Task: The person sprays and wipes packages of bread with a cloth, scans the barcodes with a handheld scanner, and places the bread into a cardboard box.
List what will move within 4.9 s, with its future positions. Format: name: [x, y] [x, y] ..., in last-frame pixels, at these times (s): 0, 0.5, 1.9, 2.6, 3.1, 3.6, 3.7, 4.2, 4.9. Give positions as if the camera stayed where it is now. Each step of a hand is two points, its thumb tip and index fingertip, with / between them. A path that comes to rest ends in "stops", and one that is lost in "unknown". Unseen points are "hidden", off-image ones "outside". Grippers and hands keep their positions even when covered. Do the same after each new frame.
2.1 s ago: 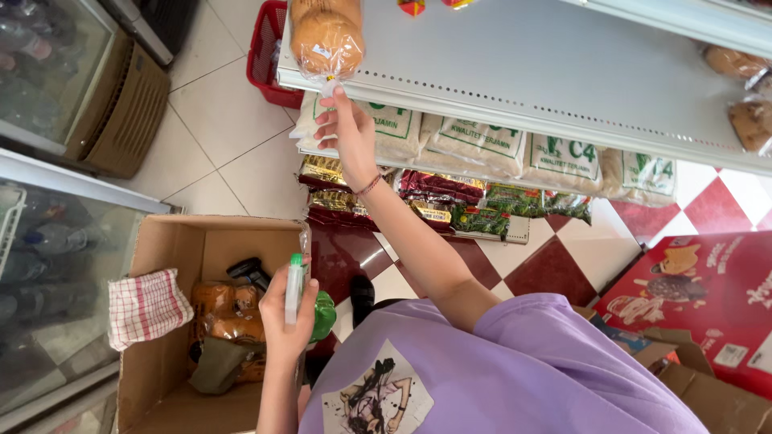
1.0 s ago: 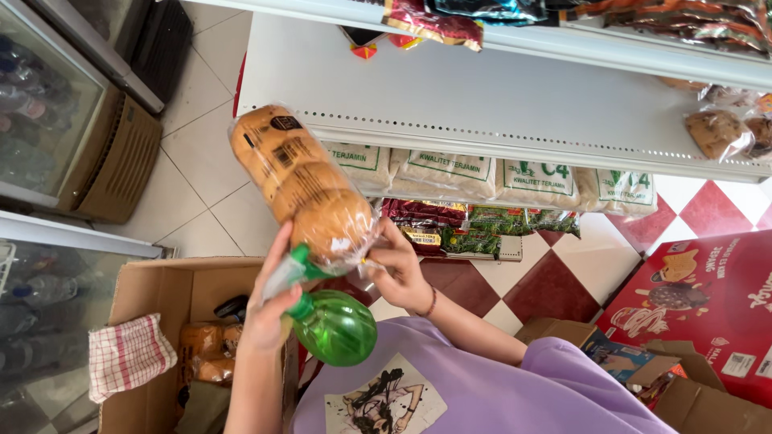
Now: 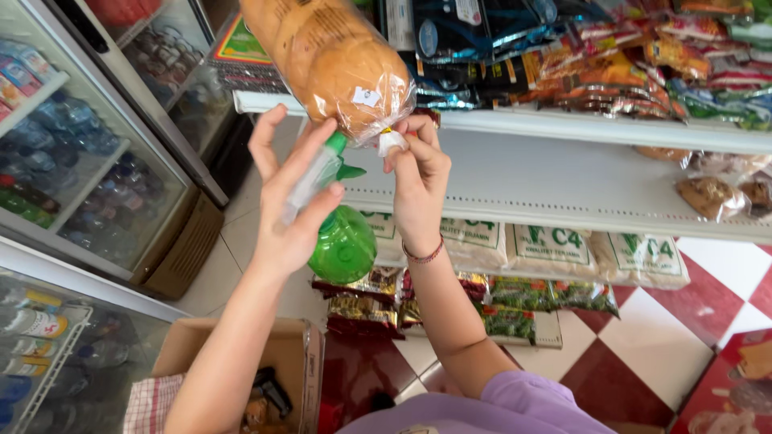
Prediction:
clear bag of bread rolls: [328, 54] [326, 6] hidden hidden hidden hidden hidden hidden hidden
green spray bottle: [335, 227] [339, 194] [442, 320] [593, 334] [617, 331] [606, 326] [606, 328] [601, 327] [517, 306]
left hand: [337, 183]/[326, 122] [343, 128]/[343, 65] [463, 269]/[450, 236] [660, 292]/[651, 287] [691, 292]/[677, 287] [683, 286]/[669, 276] [686, 285]/[672, 274] [681, 287]/[667, 281] [562, 253]/[548, 252]
right hand: [395, 150]/[389, 166] [384, 120]/[394, 70] [442, 356]/[451, 299] [609, 351]/[609, 312] [637, 348]/[632, 312] [625, 342]/[620, 305] [623, 340]/[621, 304] [613, 338]/[614, 304] [532, 317]/[523, 274]

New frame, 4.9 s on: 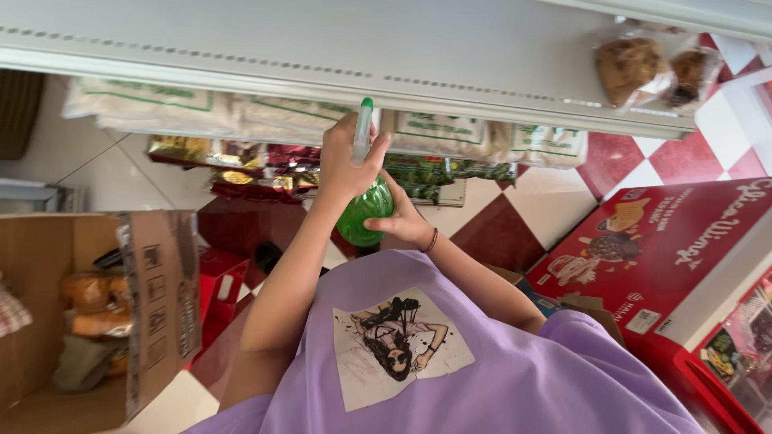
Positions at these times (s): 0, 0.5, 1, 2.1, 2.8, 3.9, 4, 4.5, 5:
green spray bottle: [364, 205] [206, 209] [67, 194] outside [184, 292] [177, 295] stops
olive green cloth: [82, 364] [82, 364] [82, 364] [82, 364] [82, 364] [67, 335] [51, 324] [110, 270] [53, 107]
left hand: [389, 137]/[372, 137] [228, 134]/[218, 144] [67, 111]/[71, 126] outside [215, 289]/[203, 283] [87, 342]/[80, 339] [66, 338]/[61, 334] [133, 271]/[79, 237] [120, 144]/[58, 105]
right hand: [368, 222]/[369, 163] [248, 229]/[248, 170] [141, 216]/[144, 155] [105, 255]/[62, 200] [196, 285]/[186, 271] [146, 297]/[145, 284] [125, 285]/[133, 269] [128, 260]/[133, 254] [235, 168]/[224, 114]

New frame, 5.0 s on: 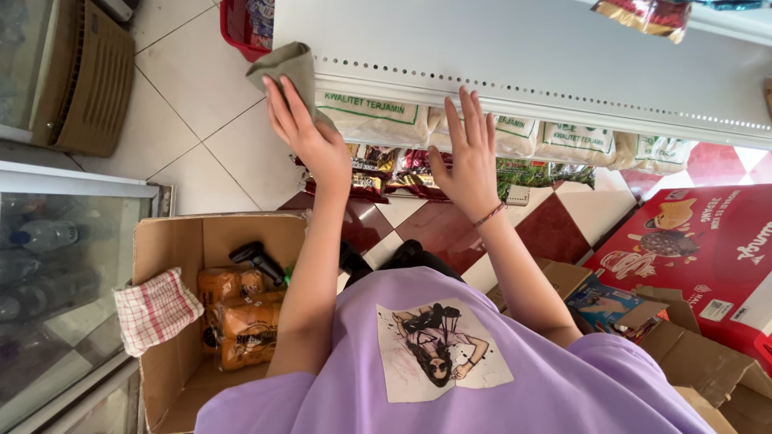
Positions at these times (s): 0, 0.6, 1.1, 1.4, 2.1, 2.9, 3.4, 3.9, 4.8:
olive green cloth: [289, 80] [361, 92] [361, 90] [292, 65] [448, 60] [486, 84] [524, 93] [455, 83] [686, 129]
left hand: [314, 120]/[287, 77] [360, 124]/[367, 87] [353, 115]/[362, 79] [289, 106]/[290, 58] [448, 88]/[458, 56] [469, 105]/[491, 89] [503, 110]/[526, 87] [427, 118]/[446, 72] [659, 146]/[701, 136]
right hand: [435, 148]/[448, 96] [431, 147]/[437, 101] [431, 141]/[436, 99] [439, 140]/[445, 98] [500, 165]/[507, 137] [577, 169]/[578, 144] [560, 174]/[557, 153] [528, 182]/[527, 159] [626, 206]/[628, 189]

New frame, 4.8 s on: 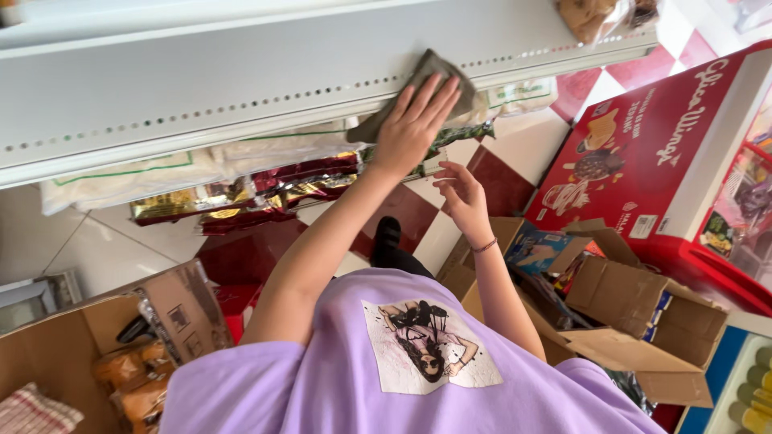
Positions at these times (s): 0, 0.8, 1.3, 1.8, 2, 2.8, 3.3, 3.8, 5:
olive green cloth: [422, 96] [413, 122] [375, 103] [515, 92] [506, 109] [507, 110] [521, 119] [495, 129] [547, 116]
left hand: [433, 115]/[459, 90] [410, 136]/[425, 117] [392, 127]/[397, 104] [537, 107]/[565, 77] [513, 128]/[548, 106] [514, 136]/[541, 116] [521, 141]/[549, 120] [494, 144]/[527, 125] [543, 133]/[571, 115]
right hand: [444, 186]/[439, 166] [455, 187]/[438, 168] [457, 180]/[443, 162] [496, 176]/[489, 166] [523, 170]/[520, 154] [570, 134]/[580, 111] [562, 144]/[569, 123] [567, 150]/[573, 130] [573, 168]/[579, 151]

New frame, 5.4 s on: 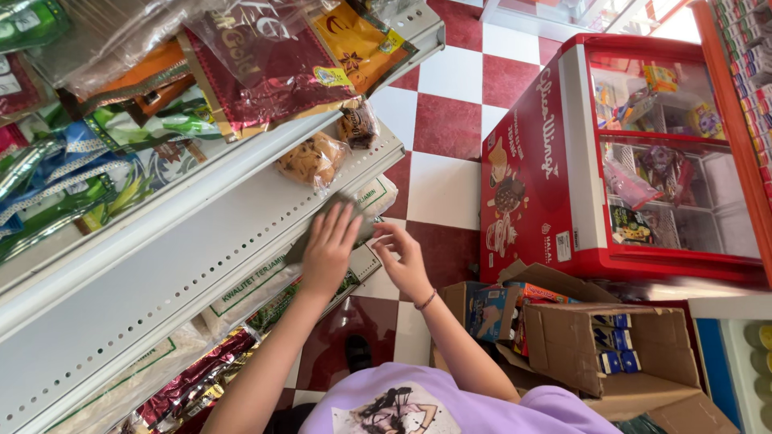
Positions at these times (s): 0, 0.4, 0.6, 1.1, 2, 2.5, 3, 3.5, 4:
olive green cloth: [333, 225] [388, 201] [321, 247] [199, 328] [185, 340] [264, 273] [163, 350] [158, 357] outside
left hand: [345, 237]/[358, 215] [404, 203]/[410, 187] [337, 256]/[347, 234] [219, 333]/[210, 307] [214, 330]/[219, 313] [272, 280]/[268, 249] [183, 352]/[161, 332] [184, 360]/[171, 326] outside
right hand: [378, 246]/[375, 227] [409, 258]/[407, 242] [371, 259]/[366, 242] [340, 274]/[330, 256] [347, 290]/[337, 275] [323, 295]/[310, 279] [308, 301]/[290, 285] [268, 305]/[245, 289] outside

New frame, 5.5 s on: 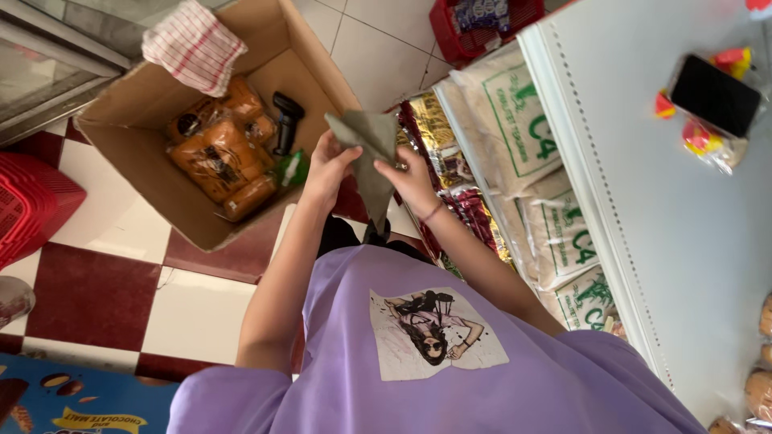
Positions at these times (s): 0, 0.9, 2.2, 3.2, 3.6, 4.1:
olive green cloth: [370, 157] [368, 112] [378, 138] stops
red and white checkered towel: [193, 47] [193, 47] [437, 153] [639, 151] [665, 190] [657, 191]
left hand: [356, 143]/[349, 126] [312, 93]/[305, 59] [451, 207]/[437, 121] [607, 169]/[648, 155] [629, 201]/[669, 197] [629, 203]/[660, 196]
right hand: [378, 164]/[380, 161] [379, 102]/[387, 90] [451, 160]/[441, 144] [630, 243]/[668, 215] [627, 234]/[648, 224] [612, 223]/[635, 209]

